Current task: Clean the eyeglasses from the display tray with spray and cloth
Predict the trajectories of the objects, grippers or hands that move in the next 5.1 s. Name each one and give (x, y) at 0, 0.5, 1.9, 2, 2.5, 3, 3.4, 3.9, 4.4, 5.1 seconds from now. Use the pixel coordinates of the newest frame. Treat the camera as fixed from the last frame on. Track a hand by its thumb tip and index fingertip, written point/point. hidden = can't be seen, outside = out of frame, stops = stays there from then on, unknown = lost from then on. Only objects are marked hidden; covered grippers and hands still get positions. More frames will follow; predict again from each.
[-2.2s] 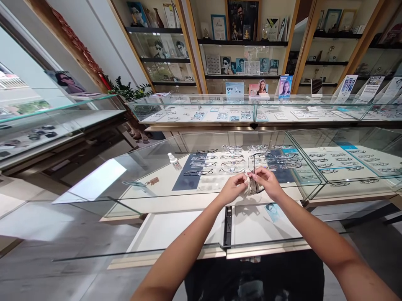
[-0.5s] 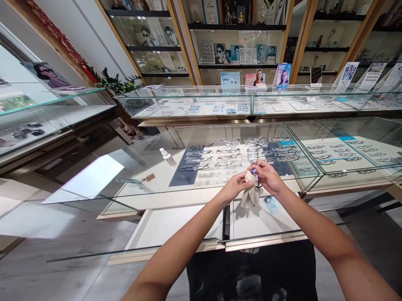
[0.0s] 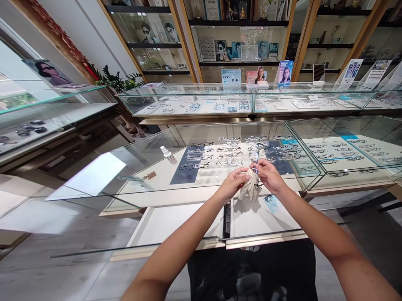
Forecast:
dark-framed eyeglasses with blue accents: (256, 166) (255, 167) (251, 157) (250, 146) (257, 119) (252, 125) (257, 123) stops
beige cleaning cloth: (249, 186) (250, 188) (253, 186) (253, 178) (250, 163) (254, 167) (253, 163) (253, 165) (257, 167) (250, 159)
left hand: (252, 175)/(250, 173) (253, 181)/(251, 176) (261, 170)/(259, 172) (263, 163)/(258, 165) (256, 143)/(260, 143) (266, 149)/(256, 144) (261, 145)/(257, 153) (264, 146)/(259, 147) (250, 136)/(254, 150) (260, 146)/(253, 144)
right hand: (255, 164)/(258, 166) (254, 166)/(256, 168) (250, 157)/(251, 160) (250, 149)/(251, 152) (258, 121)/(258, 127) (254, 126)/(255, 134) (258, 127)/(258, 133) (254, 128)/(257, 135) (254, 129)/(255, 139) (258, 127)/(256, 133)

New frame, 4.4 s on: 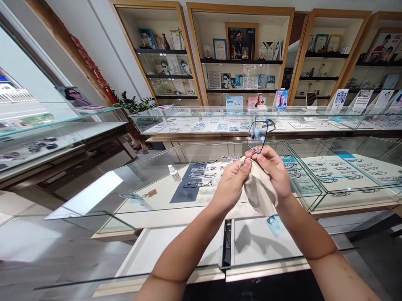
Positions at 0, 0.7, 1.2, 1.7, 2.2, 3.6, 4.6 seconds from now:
dark-framed eyeglasses with blue accents: (256, 151) (257, 150) (256, 149) (254, 150) (258, 149) (257, 155) (247, 168)
beige cleaning cloth: (259, 186) (252, 179) (251, 182) (248, 180) (255, 177) (240, 166) (238, 171)
left hand: (253, 159)/(256, 170) (261, 167)/(255, 164) (264, 166)/(258, 167) (258, 160)/(255, 154) (262, 169)/(265, 158) (228, 144)/(240, 156) (232, 148)/(237, 157)
right hand: (257, 153)/(257, 160) (260, 152)/(258, 155) (259, 151)/(257, 155) (255, 154)/(255, 159) (260, 147)/(262, 156) (257, 153)/(258, 159) (245, 166)/(251, 174)

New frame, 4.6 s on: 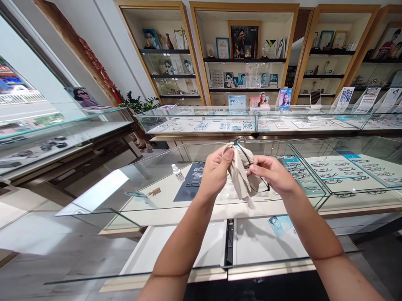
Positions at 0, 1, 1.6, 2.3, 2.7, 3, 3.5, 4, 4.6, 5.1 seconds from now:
dark-framed eyeglasses with blue accents: (250, 169) (248, 171) (251, 172) (252, 173) (254, 174) (250, 176) (254, 176) (255, 173) stops
beige cleaning cloth: (241, 171) (237, 183) (241, 180) (245, 174) (246, 178) (241, 189) (248, 191) (248, 186) (247, 177) (247, 177)
left hand: (235, 148)/(240, 157) (241, 156)/(236, 164) (239, 155)/(237, 166) (249, 165)/(242, 163) (246, 167)/(242, 165) (239, 156)/(236, 169) (243, 158)/(240, 169) (241, 154)/(240, 165) (250, 164)/(245, 163) (251, 163)/(244, 162)
right hand: (249, 167)/(254, 174) (247, 175)/(249, 182) (250, 174)/(253, 180) (251, 173)/(252, 181) (254, 175)/(255, 182) (250, 179)/(252, 187) (254, 176)/(256, 184) (254, 170)/(255, 179) stops

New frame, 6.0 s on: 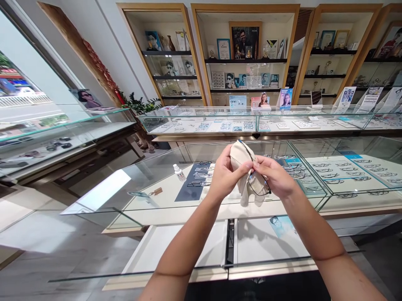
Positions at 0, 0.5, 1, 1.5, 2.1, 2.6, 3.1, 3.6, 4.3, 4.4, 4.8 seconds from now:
dark-framed eyeglasses with blue accents: (253, 167) (253, 166) (260, 157) (258, 164) (255, 172) (237, 151) (245, 150) (248, 149) stops
beige cleaning cloth: (246, 168) (239, 167) (257, 162) (261, 167) (265, 167) (291, 162) (287, 161) (294, 159) (289, 159) (289, 159) (292, 161)
left hand: (256, 161)/(244, 155) (228, 142)/(232, 154) (252, 162)/(249, 165) (239, 160)/(233, 144) (250, 175)/(242, 145) (232, 155)/(205, 136) (236, 155)/(212, 138) (230, 155)/(216, 138) (234, 156)/(218, 139) (234, 156)/(218, 139) (227, 151)/(214, 135)
right hand: (250, 163)/(252, 172) (253, 162)/(255, 170) (264, 152)/(263, 162) (259, 159)/(263, 169) (267, 154)/(267, 162) (280, 151)/(287, 142) (265, 158)/(274, 146) (273, 152)/(277, 138) (270, 154)/(272, 137) (270, 153)/(272, 137) (274, 154)/(273, 138)

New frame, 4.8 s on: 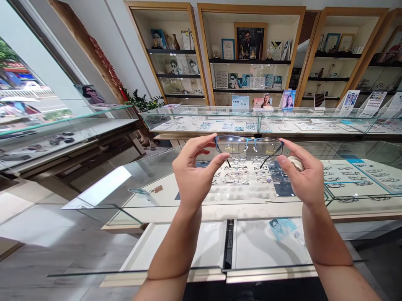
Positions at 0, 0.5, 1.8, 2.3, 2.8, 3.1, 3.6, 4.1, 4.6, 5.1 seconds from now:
dark-framed eyeglasses with blue accents: (249, 148) (251, 149) (251, 152) (256, 151) (259, 151) (257, 150) (250, 150) (257, 150) (258, 152) (250, 150)
beige cleaning cloth: (295, 164) (300, 167) (289, 162) (294, 163) (302, 169) (301, 165) (294, 163) (300, 166) (298, 171) (291, 165)
left hand: (230, 152)/(218, 135) (229, 152)/(219, 135) (244, 164)/(224, 150) (240, 165)/(222, 145) (233, 154)/(225, 136) (235, 154)/(223, 140) (238, 157)/(223, 140) (236, 153)/(226, 136) (243, 155)/(226, 137) (244, 156)/(218, 138)
right hand: (277, 156)/(277, 140) (281, 156)/(280, 141) (272, 157)/(272, 140) (275, 156)/(281, 137) (276, 160)/(288, 146) (278, 157)/(285, 144) (274, 156)/(276, 143) (275, 157)/(284, 145) (270, 164)/(284, 147) (271, 158)/(277, 142)

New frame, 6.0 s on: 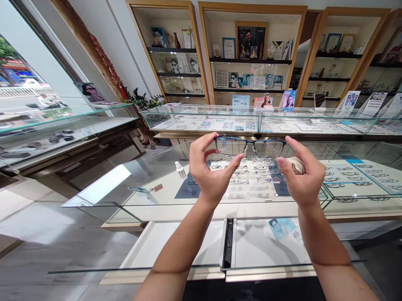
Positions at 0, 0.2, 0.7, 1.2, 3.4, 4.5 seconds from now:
dark-framed eyeglasses with blue accents: (250, 147) (250, 148) (253, 149) (254, 152) (269, 181) (287, 164)
beige cleaning cloth: (295, 166) (297, 166) (296, 168) (289, 177) (292, 177) hidden
left hand: (243, 153)/(217, 133) (244, 157)/(216, 138) (247, 159)/(220, 137) (247, 157)/(222, 136) (263, 163)/(258, 168) (248, 192)/(245, 193)
right hand: (277, 155)/(282, 139) (285, 149)/(280, 140) (286, 147)/(283, 144) (288, 147)/(281, 150) (271, 178)/(263, 174) (288, 162)/(289, 160)

